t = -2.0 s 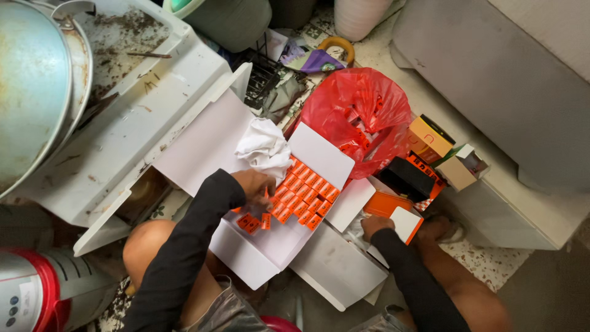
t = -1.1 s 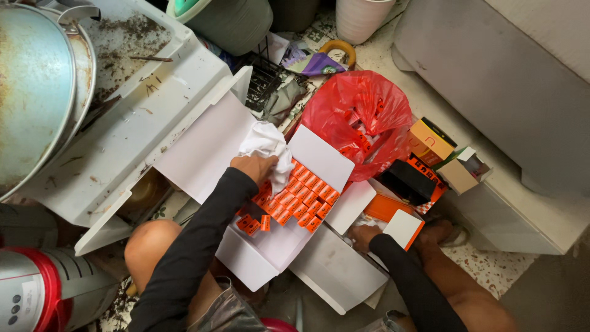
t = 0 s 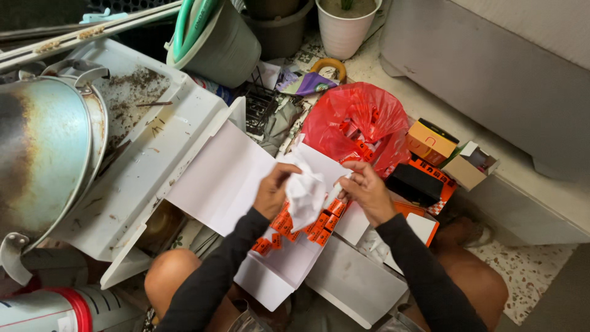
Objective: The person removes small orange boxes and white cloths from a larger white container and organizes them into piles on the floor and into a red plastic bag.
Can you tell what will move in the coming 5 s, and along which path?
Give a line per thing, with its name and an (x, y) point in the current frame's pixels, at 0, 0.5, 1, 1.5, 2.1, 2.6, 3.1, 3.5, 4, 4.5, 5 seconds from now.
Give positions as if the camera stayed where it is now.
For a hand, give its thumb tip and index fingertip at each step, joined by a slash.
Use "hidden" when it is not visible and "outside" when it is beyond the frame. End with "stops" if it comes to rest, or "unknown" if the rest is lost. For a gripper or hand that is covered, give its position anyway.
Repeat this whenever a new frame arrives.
white cloth: (304, 192) (305, 187) (315, 193) (310, 190) (312, 195) (316, 199) (306, 187) (304, 180) (309, 178) (297, 175) (299, 179)
small white glue bottle: (336, 190) (334, 187) (332, 183) (328, 185) (330, 180) (329, 180) (326, 186) (323, 191) (320, 198) (324, 191) (323, 189)
left hand: (294, 176)/(299, 168) (293, 177)/(298, 169) (320, 199)/(316, 186) (313, 186)/(318, 191) (320, 195)/(314, 193) (320, 202)/(321, 189) (310, 195)/(312, 182) (311, 186)/(310, 177) (314, 192)/(313, 182) (308, 193)/(309, 180) (302, 186)/(299, 181)
right hand: (342, 181)/(346, 164) (342, 176)/(344, 162) (332, 184)/(333, 172) (337, 181)/(341, 167) (329, 186)/(332, 172) (327, 189)/(331, 176) (317, 200)/(319, 184) (316, 201)/(323, 179) (326, 201)/(324, 192) (332, 194)/(329, 182) (326, 192)/(326, 180)

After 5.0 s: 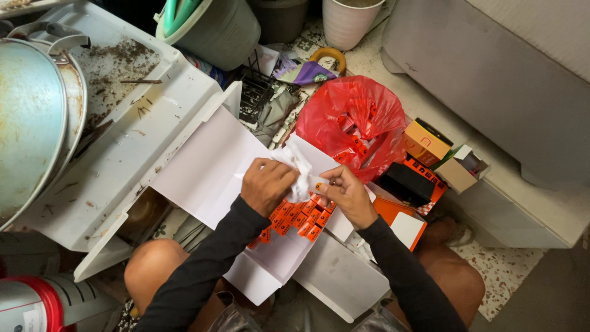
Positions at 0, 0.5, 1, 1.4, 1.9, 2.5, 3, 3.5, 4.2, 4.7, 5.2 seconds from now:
white cloth: (296, 173) (300, 173) (287, 173) (303, 166) (298, 173) (307, 180) (308, 180) (307, 180) (298, 169) (279, 183) (270, 178)
small white glue bottle: (319, 184) (325, 184) (318, 178) (326, 183) (318, 181) (331, 175) (331, 174) (317, 190) (323, 196) (352, 175) (425, 161)
left hand: (299, 181)/(295, 176) (304, 189)/(299, 178) (297, 178)/(287, 169) (313, 188)/(317, 171) (312, 188)/(311, 181) (320, 193)/(317, 180) (315, 191)/(309, 177) (312, 189)/(310, 174) (316, 200)/(309, 185) (280, 157)/(270, 159) (350, 166)/(354, 163)
right hand: (322, 188)/(323, 176) (330, 185)/(331, 174) (330, 185)/(330, 170) (324, 186)/(326, 179) (314, 193)/(315, 190) (330, 178)/(327, 177) (329, 180)/(329, 179) (314, 199)/(321, 200) (324, 200)/(322, 198) (347, 182)/(344, 178) (424, 171)/(424, 168)

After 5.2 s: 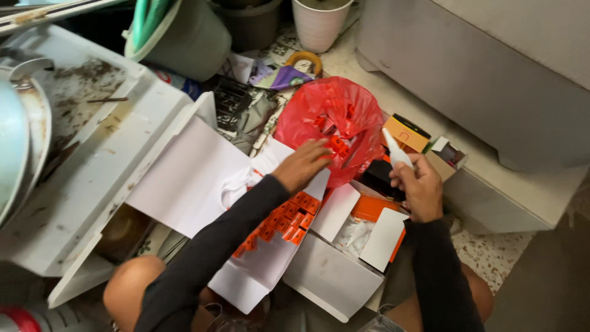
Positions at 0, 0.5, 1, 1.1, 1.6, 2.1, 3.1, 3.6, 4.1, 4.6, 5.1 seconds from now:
small white glue bottle: (398, 155) (450, 154) (426, 154) (427, 148) (374, 157) (346, 179) (309, 192) hidden hidden hidden hidden
small orange box: hidden hidden hidden hidden (306, 151) (293, 191) (292, 198) (297, 190) (300, 187) stops
left hand: (328, 165)/(332, 161) (332, 150)/(331, 152) (338, 154)/(340, 141) (345, 149)/(344, 135) (305, 164)/(300, 140) (295, 203)/(290, 180) (302, 212)/(296, 193) (299, 199)/(291, 179) (297, 198)/(292, 183) (299, 196)/(298, 190) (300, 195)/(300, 187)
right hand: (398, 164)/(398, 161) (451, 161)/(449, 162) (426, 162)/(426, 160) (421, 159)/(423, 153) (360, 161)/(358, 159) (334, 184)/(331, 173) (305, 201)/(312, 193) (307, 199)/(310, 190) (307, 195)/(307, 191) (314, 188)/(313, 185) (311, 189)/(310, 187)

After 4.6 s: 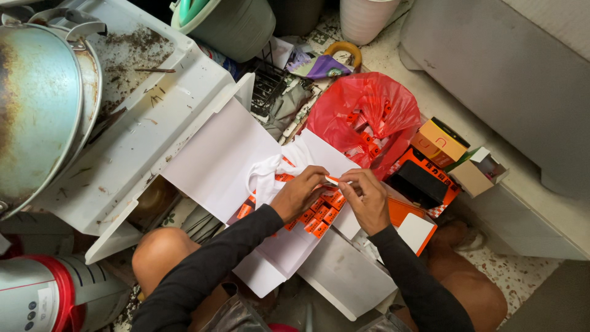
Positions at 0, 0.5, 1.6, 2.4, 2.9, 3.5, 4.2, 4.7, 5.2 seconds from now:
small orange box: (331, 182) (331, 181) (330, 180) (250, 210) (251, 209) hidden hidden hidden hidden
left hand: (326, 190)/(325, 183) (328, 189)/(328, 181) (325, 188)/(321, 186) (255, 213)/(243, 211) (254, 210)/(258, 199) (297, 238)/(296, 224) (296, 238)/(286, 228) (301, 236)/(286, 221) (263, 221)/(259, 212)
right hand: (342, 183)/(341, 180) (339, 184)/(338, 182) (335, 187)/(336, 186) (339, 196)/(340, 192) (336, 211)/(336, 206) (312, 241)/(310, 237) (305, 259)/(312, 240) (288, 262)/(299, 253) (281, 272)/(294, 248)

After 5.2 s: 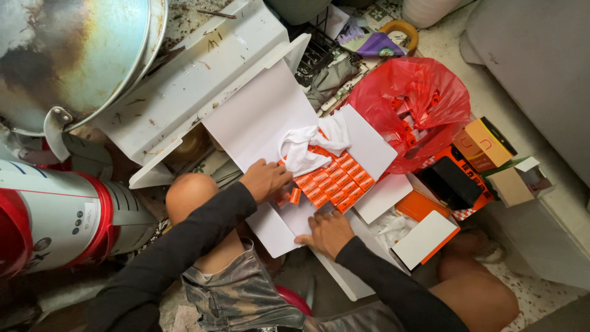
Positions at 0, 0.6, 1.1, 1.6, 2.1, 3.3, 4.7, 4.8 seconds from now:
small orange box: (295, 196) (298, 198) (310, 212) hidden hidden (310, 212) (331, 204) (331, 202)
left hand: (288, 189)/(285, 179) (296, 212)/(293, 189) (310, 223)/(311, 201) (319, 212)/(329, 196) (322, 214)/(333, 175) (312, 224)/(316, 205) (328, 212)/(330, 193) (326, 209)/(328, 192)
right hand: (297, 239)/(312, 220) (293, 241)/(301, 221) (339, 200)/(345, 200) (345, 218)/(344, 214) (330, 225)/(331, 215) (351, 203)/(352, 196) (358, 204)/(357, 199) (357, 204)/(356, 199)

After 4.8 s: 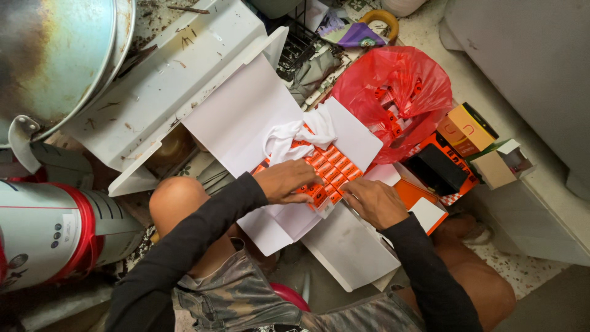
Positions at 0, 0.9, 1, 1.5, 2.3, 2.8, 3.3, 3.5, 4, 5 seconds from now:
white cloth: (293, 139) (293, 139) (293, 139) (293, 139) (293, 139) (296, 144) (347, 161) (368, 150) (332, 158) (336, 164)
left hand: (316, 204)/(316, 187) (317, 210)/(317, 181) (314, 216)/(315, 181) (318, 212)/(321, 177) (314, 218)/(330, 174) (275, 164)/(286, 135) (344, 173)/(348, 165) (273, 161)/(278, 146) (262, 166)/(260, 162) (275, 176)/(261, 162)
right hand: (346, 197)/(345, 192) (327, 207)/(330, 178) (324, 207)/(328, 180) (321, 207)/(326, 185) (333, 231)/(329, 214) (336, 208)/(337, 194) (346, 178)/(355, 156) (366, 159)/(373, 142) (340, 180)/(341, 155) (341, 189)/(339, 168)

